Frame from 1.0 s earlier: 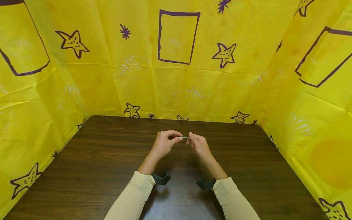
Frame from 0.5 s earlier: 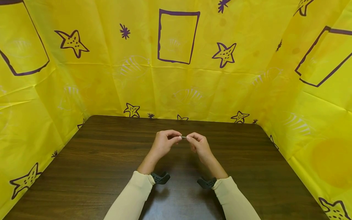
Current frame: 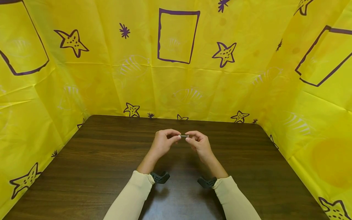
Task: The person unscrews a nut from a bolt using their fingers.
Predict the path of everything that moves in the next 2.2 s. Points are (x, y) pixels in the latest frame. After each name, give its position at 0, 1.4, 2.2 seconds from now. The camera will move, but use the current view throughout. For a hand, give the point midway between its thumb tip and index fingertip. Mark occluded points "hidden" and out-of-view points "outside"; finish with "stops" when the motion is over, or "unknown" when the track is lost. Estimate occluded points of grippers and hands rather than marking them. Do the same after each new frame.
metal bolt: (183, 136) (178, 150) (179, 152)
small metal nut: (188, 136) (184, 150) (183, 152)
left hand: (179, 137) (174, 151) (174, 153)
right hand: (184, 138) (182, 152) (181, 152)

